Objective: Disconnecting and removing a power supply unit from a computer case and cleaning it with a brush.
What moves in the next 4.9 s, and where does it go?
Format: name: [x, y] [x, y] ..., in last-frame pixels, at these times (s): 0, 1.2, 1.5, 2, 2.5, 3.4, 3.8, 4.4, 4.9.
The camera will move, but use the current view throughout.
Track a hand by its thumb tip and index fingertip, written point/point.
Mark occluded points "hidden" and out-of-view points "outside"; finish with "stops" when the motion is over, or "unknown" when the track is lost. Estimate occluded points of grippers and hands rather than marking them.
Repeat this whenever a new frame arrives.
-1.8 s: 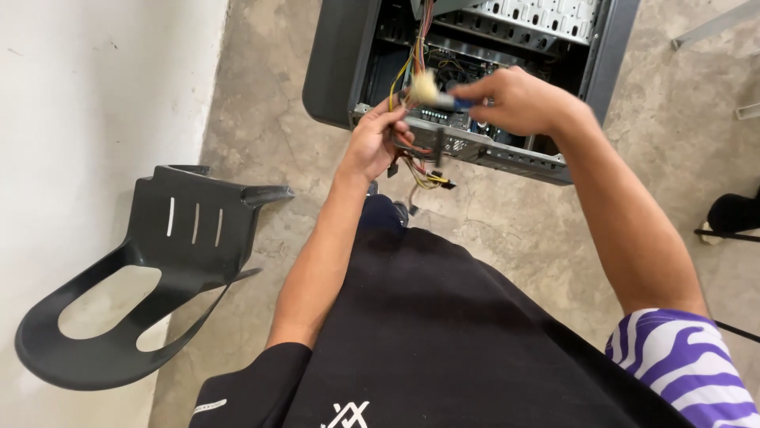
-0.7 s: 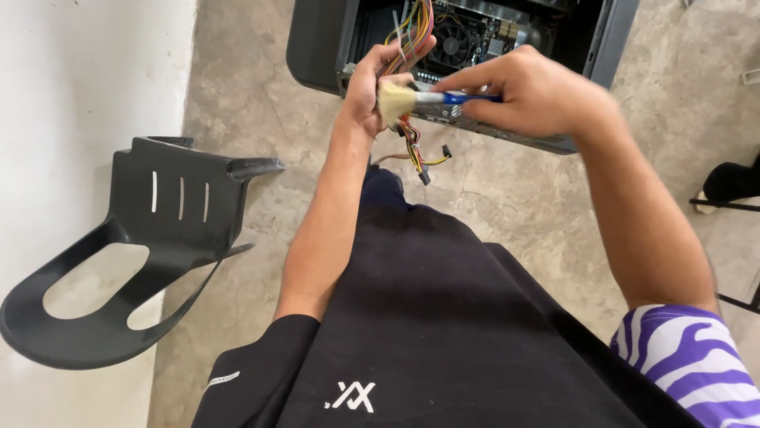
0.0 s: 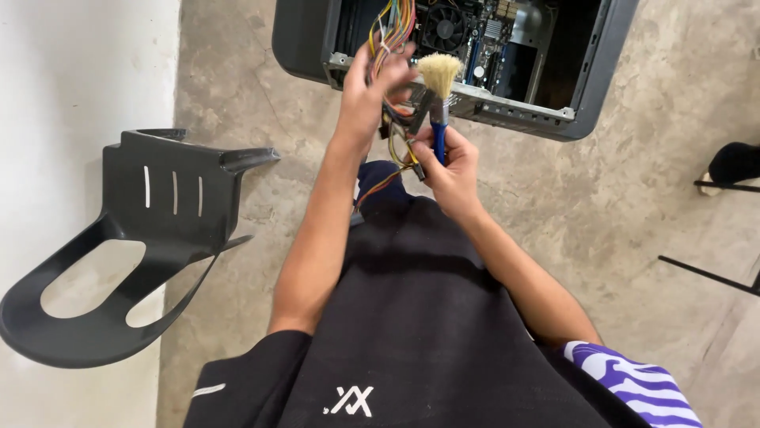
blue-handled paintbrush: [439, 112] [421, 126] [420, 80] [466, 170] [417, 83] [359, 216] [391, 68] [399, 60] [422, 110]
grey power supply unit with colored cables: [392, 42] [382, 55] [395, 40] [397, 25] [411, 16] [380, 43] [373, 23] [384, 7] [386, 27]
left hand: [401, 67]/[388, 38] [370, 88]/[388, 78] [381, 89]/[398, 76] [375, 94]/[389, 79] [428, 106]/[418, 75] [333, 33]/[404, 67] [334, 38]/[396, 67] [341, 34]/[402, 65] [353, 48]/[402, 79]
right hand: [416, 142]/[418, 146] [457, 125]/[422, 119] [455, 114]/[441, 101] [489, 164]/[465, 159] [446, 66]/[447, 88] [403, 194]/[400, 193] [415, 142]/[407, 119] [428, 145]/[430, 144] [449, 97]/[453, 110]

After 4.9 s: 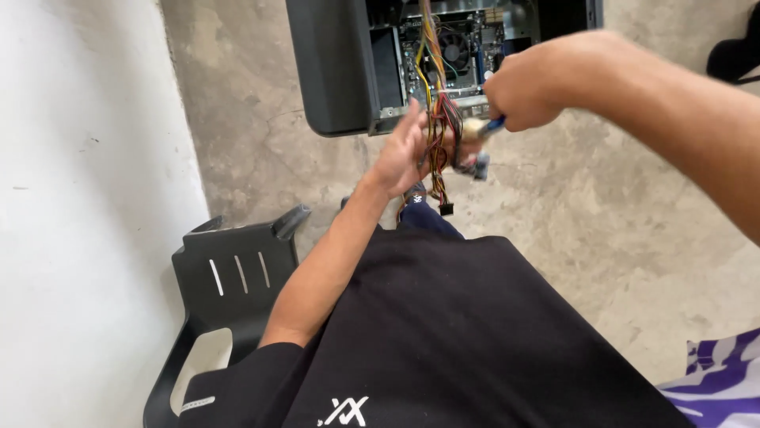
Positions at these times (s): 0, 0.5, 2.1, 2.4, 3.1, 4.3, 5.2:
blue-handled paintbrush: [488, 126] [478, 57] hidden hidden hidden hidden hidden
grey power supply unit with colored cables: [436, 71] [439, 39] outside outside outside outside outside
left hand: [414, 98]/[458, 107] [432, 114]/[443, 112] [416, 66]/[376, 33] [402, 67]/[368, 30] [394, 68]/[367, 31] outside outside
right hand: [513, 108]/[513, 116] [511, 59]/[495, 54] unknown

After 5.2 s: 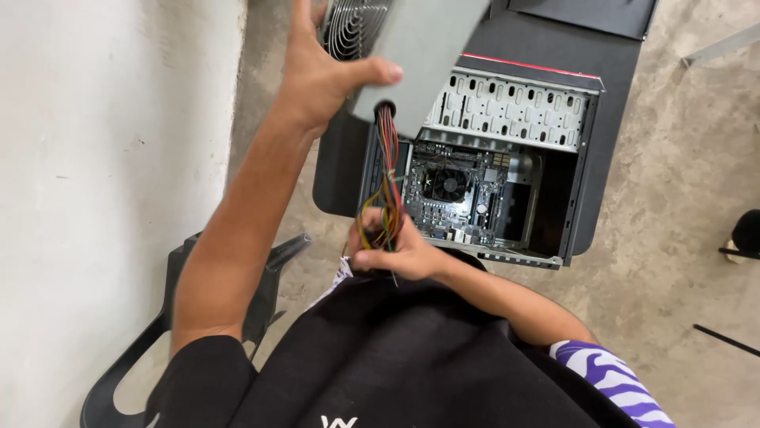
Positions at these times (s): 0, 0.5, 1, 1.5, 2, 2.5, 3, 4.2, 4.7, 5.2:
blue-handled paintbrush: hidden hidden hidden hidden hidden hidden hidden hidden [611, 153] [536, 111]
grey power supply unit with colored cables: [398, 48] [411, 58] [419, 46] [431, 52] [469, 81] [436, 93] [405, 77] [426, 91] [443, 86] [437, 82]
left hand: [398, 72]/outside [385, 56]/[362, 17] [411, 92]/[394, 60] [434, 101]/[391, 61] [430, 111]/[380, 60] [393, 122]/[401, 99] [386, 100]/[354, 78] [394, 86]/[418, 95] [408, 78]/[434, 88] [406, 80]/[427, 85]
right hand: [355, 258]/[360, 249] [470, 195]/[478, 154] [576, 88]/[557, 64] [465, 136]/[507, 58] [504, 137]/[520, 100] [536, 130]/[535, 90] [561, 73]/[568, 45] [552, 226]/[560, 220] [608, 185]/[615, 167] [552, 183]/[540, 167]

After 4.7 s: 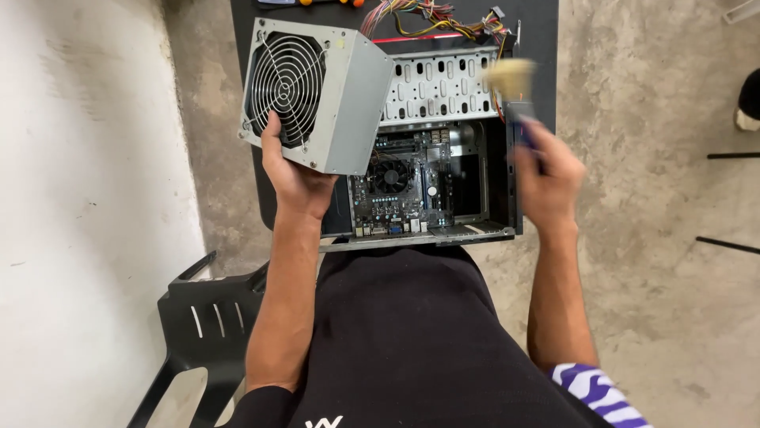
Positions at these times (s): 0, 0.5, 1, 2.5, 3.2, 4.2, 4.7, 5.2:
blue-handled paintbrush: [520, 117] [406, 106] [379, 270] [435, 116] [441, 81] [427, 204] [482, 153] [431, 213]
grey power supply unit with colored cables: [315, 97] [312, 93] [306, 91] [338, 111] [388, 138] [401, 61] [410, 77] [396, 72]
left hand: [267, 103]/[311, 99] [272, 102]/[307, 96] [264, 100]/[309, 101] [310, 134]/[340, 119] [358, 176]/[337, 147] [357, 64]/[390, 65] [360, 80]/[395, 83] [348, 79]/[384, 83]
right hand: [526, 151]/[527, 131] [451, 172]/[438, 157] [421, 238]/[395, 241] [439, 144]/[442, 123] [433, 160]/[448, 117] [452, 231]/[438, 217] [472, 208]/[462, 199] [452, 239]/[437, 223]

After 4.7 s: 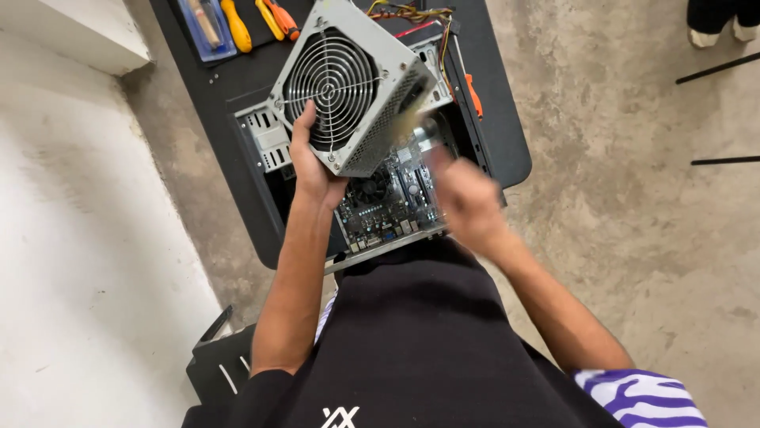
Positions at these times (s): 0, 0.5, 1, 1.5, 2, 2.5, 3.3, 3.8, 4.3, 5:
blue-handled paintbrush: [425, 140] [397, 210] [394, 177] [377, 213] [333, 126] [514, 99] [481, 124] stops
grey power supply unit with colored cables: [349, 90] [335, 89] [346, 96] [351, 116] [330, 137] [327, 125] [313, 140] [314, 161] [276, 186] [279, 219]
left hand: [304, 106]/[338, 100] [293, 108]/[327, 103] [312, 117]/[339, 110] [317, 117]/[281, 106] [292, 139]/[258, 118] [284, 122]/[259, 117] [285, 143]/[240, 124] [277, 199]/[219, 142] [273, 224]/[191, 173] [251, 261]/[203, 185]
right hand: [440, 194]/[428, 188] [431, 228]/[412, 217] [436, 213]/[426, 205] [420, 217]/[389, 199] [402, 178]/[367, 164] [523, 119]/[520, 96] [476, 73]/[472, 59] [373, 25]/[352, 6] outside [412, 83]/[413, 73]

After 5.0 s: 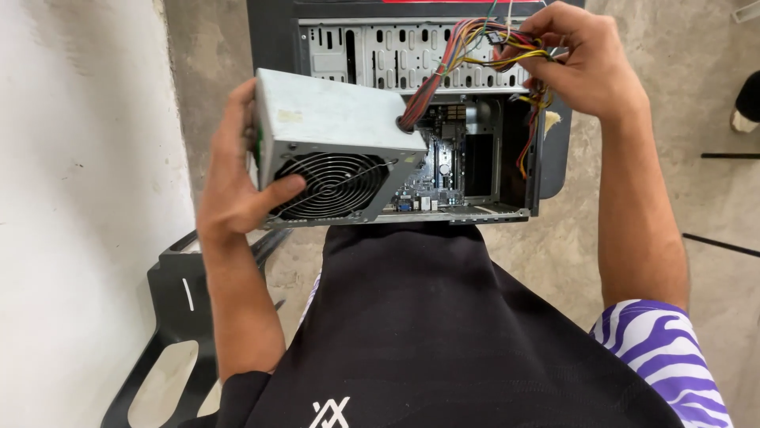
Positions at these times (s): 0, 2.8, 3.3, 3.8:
left hand: [304, 182]/[272, 80] [361, 155]/[299, 150] [359, 159]/[311, 146] [345, 171]/[322, 141]

